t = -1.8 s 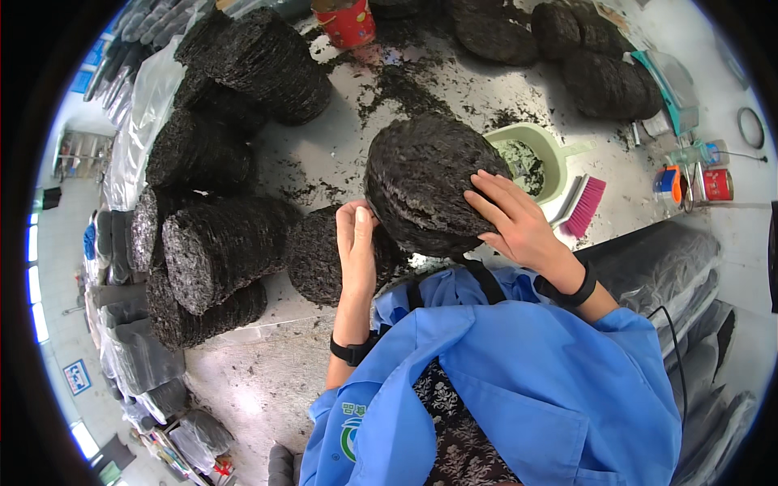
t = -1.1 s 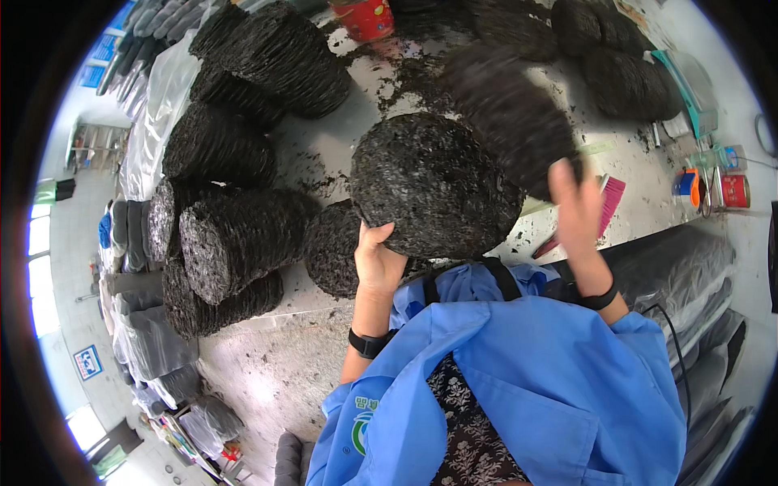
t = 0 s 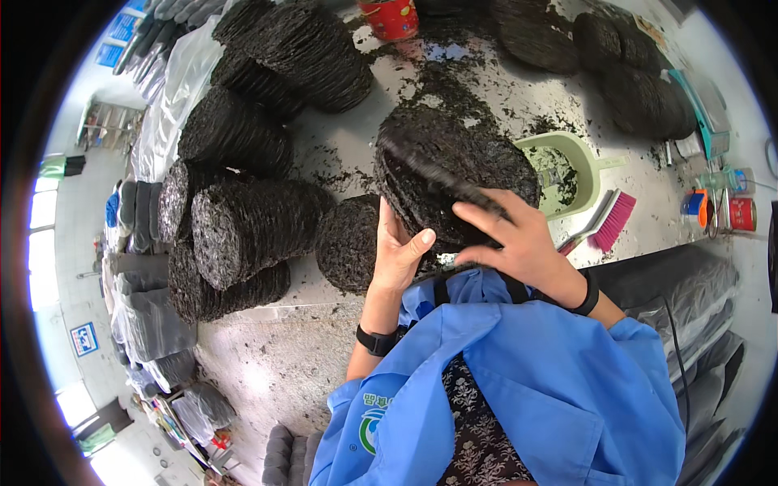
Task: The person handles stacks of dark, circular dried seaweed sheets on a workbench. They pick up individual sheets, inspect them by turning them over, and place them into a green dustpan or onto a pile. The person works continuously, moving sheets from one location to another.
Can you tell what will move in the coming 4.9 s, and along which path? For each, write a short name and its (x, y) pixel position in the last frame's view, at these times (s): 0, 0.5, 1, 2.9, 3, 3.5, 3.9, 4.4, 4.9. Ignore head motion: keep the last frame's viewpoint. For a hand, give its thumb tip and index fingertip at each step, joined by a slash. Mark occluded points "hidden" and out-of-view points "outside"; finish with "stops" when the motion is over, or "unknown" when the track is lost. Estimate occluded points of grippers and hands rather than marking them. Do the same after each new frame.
round dried seaweed sheet: (447, 180) (545, 129) (553, 129) (467, 185) (463, 192) (371, 224) (360, 239) stops
round dried seaweed sheet: hidden hidden hidden hidden hidden (469, 199) (473, 197) (465, 184) (467, 182)
left hand: (436, 231)/(403, 178) (381, 238)/(376, 198) (363, 242)/(366, 202) (417, 222)/(371, 192) (412, 218)/(377, 192) (343, 249)/(327, 242) (366, 255)/(349, 240) (416, 221)/(406, 183) (438, 228)/(420, 180)
right hand: (463, 260)/(457, 207) (588, 161)/(611, 127) (594, 164)/(601, 139) (546, 190)/(546, 146) (542, 194)/(542, 151) (515, 192)/(512, 159) (498, 261)/(487, 218) (513, 231)/(515, 208) (481, 248)/(498, 197)

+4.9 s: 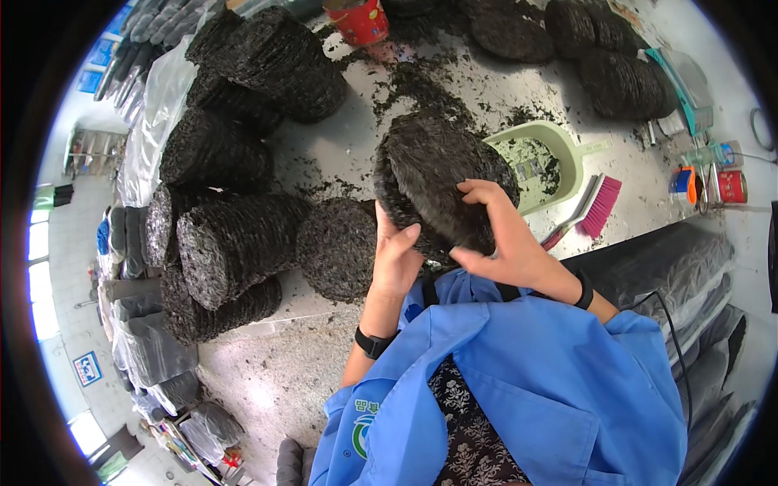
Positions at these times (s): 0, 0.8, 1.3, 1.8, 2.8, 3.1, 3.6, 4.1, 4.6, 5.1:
round dried seaweed sheet: (404, 200) (404, 208) (427, 195) (410, 195) hidden hidden hidden hidden hidden hidden
round dried seaweed sheet: (440, 182) (539, 132) (452, 166) (546, 134) (332, 250) (338, 247) (329, 251) stops
round dried seaweed sheet: hidden hidden hidden hidden hidden hidden hidden (424, 194) (401, 207) (407, 207)
round dried seaweed sheet: hidden hidden hidden hidden (451, 199) (458, 194) (451, 187) (446, 178) (526, 145) (533, 144)
left hand: (415, 231)/(396, 184) (360, 252)/(357, 215) (383, 220)/(392, 185) (365, 238)/(351, 208) (305, 274)/(282, 266) (351, 259)/(341, 248) (393, 219)/(376, 202) (441, 234)/(428, 189) (351, 252)/(362, 215) (354, 250)/(368, 212)
right hand: (460, 248)/(474, 194) (596, 150)/(609, 130) (472, 234)/(478, 188) (596, 149)/(602, 134) (497, 202)/(494, 179) (479, 259)/(460, 216) (499, 210)/(491, 196) (454, 256)/(469, 193) (578, 164)/(575, 147) (589, 162)/(598, 136)

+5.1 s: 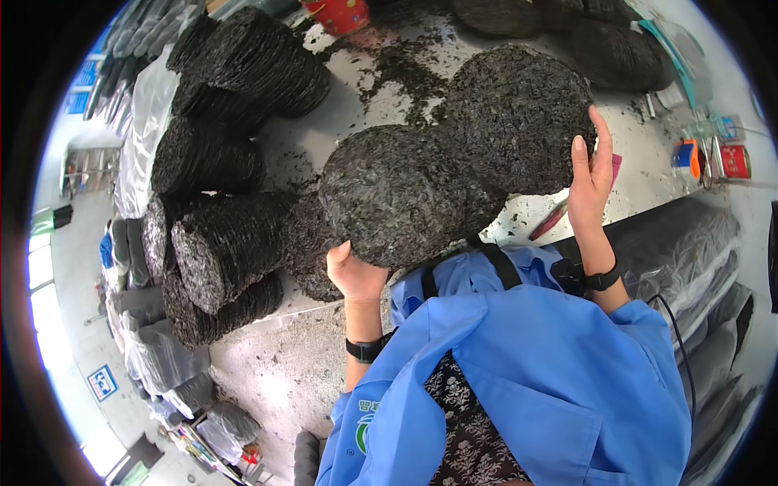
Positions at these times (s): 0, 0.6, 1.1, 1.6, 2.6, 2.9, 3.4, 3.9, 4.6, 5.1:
round dried seaweed sheet: (393, 196) (385, 191) (371, 182) hidden hidden hidden hidden hidden hidden hidden
round dried seaweed sheet: (519, 120) (409, 171) (518, 113) (439, 163) (315, 238) (312, 247) stops
round dried seaweed sheet: hidden hidden hidden hidden (448, 171) (425, 167) (443, 188) (441, 194) stops
left hand: (341, 244)/(354, 204) (420, 225)/(386, 179) (349, 240)/(340, 211) (416, 254)/(430, 216) (324, 253)/(314, 244) (336, 226)/(363, 199) (423, 232)/(400, 188) (408, 225)/(390, 192) (404, 227)/(393, 196) (430, 233)/(406, 194)
right hand: (581, 136)/(590, 108) (438, 228)/(428, 193) (576, 131)/(589, 95) (515, 173)/(513, 128) (477, 218)/(462, 188) (492, 200)/(479, 176) (465, 150)/(470, 138) (502, 133)/(496, 134) (500, 147)/(500, 145) (435, 167)/(437, 161)

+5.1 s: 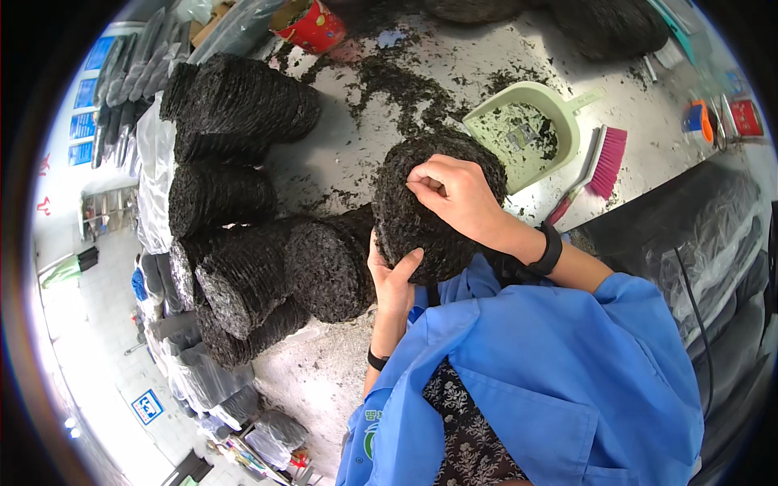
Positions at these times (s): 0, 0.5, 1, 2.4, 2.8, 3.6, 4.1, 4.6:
round dried seaweed sheet: hidden hidden hidden (398, 203) (393, 206) (387, 207) (373, 199) (361, 195)
round dried seaweed sheet: (425, 211) (429, 210) (416, 195) (463, 145) (481, 133) (409, 183) (503, 114) (478, 147)
left hand: (421, 251)/(395, 216) (415, 248)/(392, 213) (419, 234)/(375, 193) (378, 255)/(365, 216) (373, 256)/(362, 217) (408, 244)/(376, 197) (354, 242)/(356, 219) (344, 247)/(346, 221)
right hand: (415, 188)/(416, 182) (428, 182)/(429, 184) (449, 263)/(443, 196) (499, 163)/(487, 140) (522, 141)/(531, 98) (430, 253)/(422, 208) (554, 115)/(560, 83) (526, 144)/(536, 106)

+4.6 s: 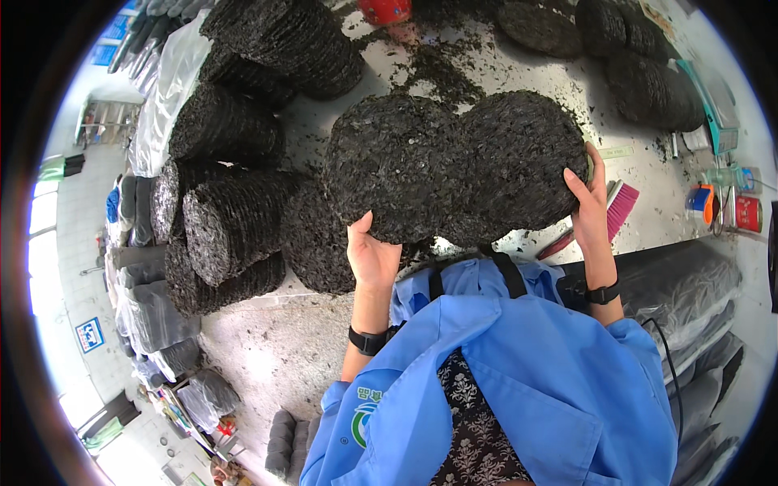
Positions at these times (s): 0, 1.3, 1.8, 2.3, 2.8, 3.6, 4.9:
round dried seaweed sheet: (520, 160) (458, 203) (460, 203) (468, 193) (510, 158) (448, 207) (277, 271)
light green dustpan: (575, 159) (575, 159) (575, 159) (575, 159) (575, 159) (575, 159) (551, 165)
left hand: (364, 214)/(370, 189) (416, 228)/(415, 211) (418, 222)/(416, 203) (382, 198)/(416, 191) (383, 209)/(425, 191) (423, 240)/(417, 227) (277, 327)/(278, 301)
right hand: (567, 172)/(582, 143) (523, 178)/(525, 173) (535, 165)/(529, 164) (475, 280)/(477, 200) (572, 162)/(561, 154) (525, 198)/(525, 192) (560, 210)/(557, 203)

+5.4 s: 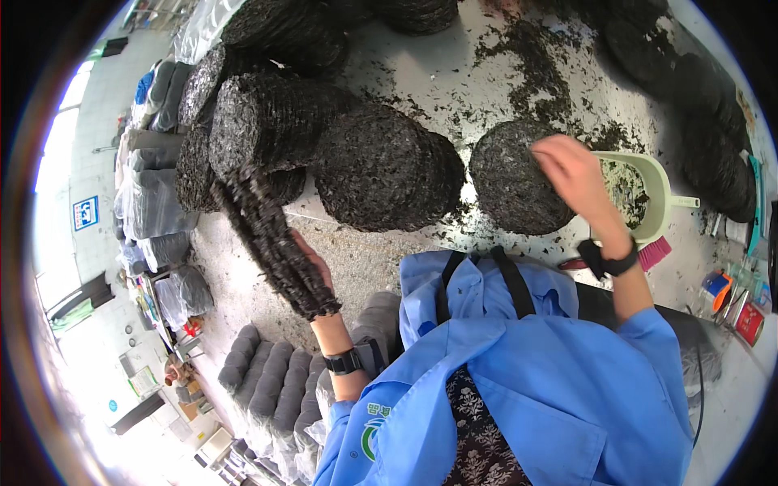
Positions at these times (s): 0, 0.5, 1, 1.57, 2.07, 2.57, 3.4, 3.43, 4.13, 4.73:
round dried seaweed sheet: (270, 245) (332, 201) (345, 183) (348, 167) (323, 199) hidden hidden hidden hidden hidden
tall stack of seaweed sheets: (391, 170) (391, 170) (391, 170) (389, 173) (380, 189) (424, 213) (433, 215) (434, 215) (430, 203) (424, 167)
short stack of seaweed sheets: (523, 177) (523, 177) (523, 177) (564, 130) stops
left hand: (269, 270)/(277, 233) (314, 227)/(334, 194) (317, 215)/(335, 195) (314, 198)/(306, 190) (315, 226)/(320, 205) (323, 217)/(341, 205) (335, 194)/(355, 184) (344, 193)/(359, 184) (366, 215)/(360, 192) (363, 186)/(377, 181)
right hand: (546, 159)/(542, 149) (434, 152)/(433, 147) (615, 183)/(617, 164) (524, 174)/(530, 147) (470, 159)/(458, 169) (522, 211)/(505, 199) (516, 219)/(523, 199) (504, 217)/(524, 199) (503, 210)/(502, 200) (431, 224)/(460, 151)

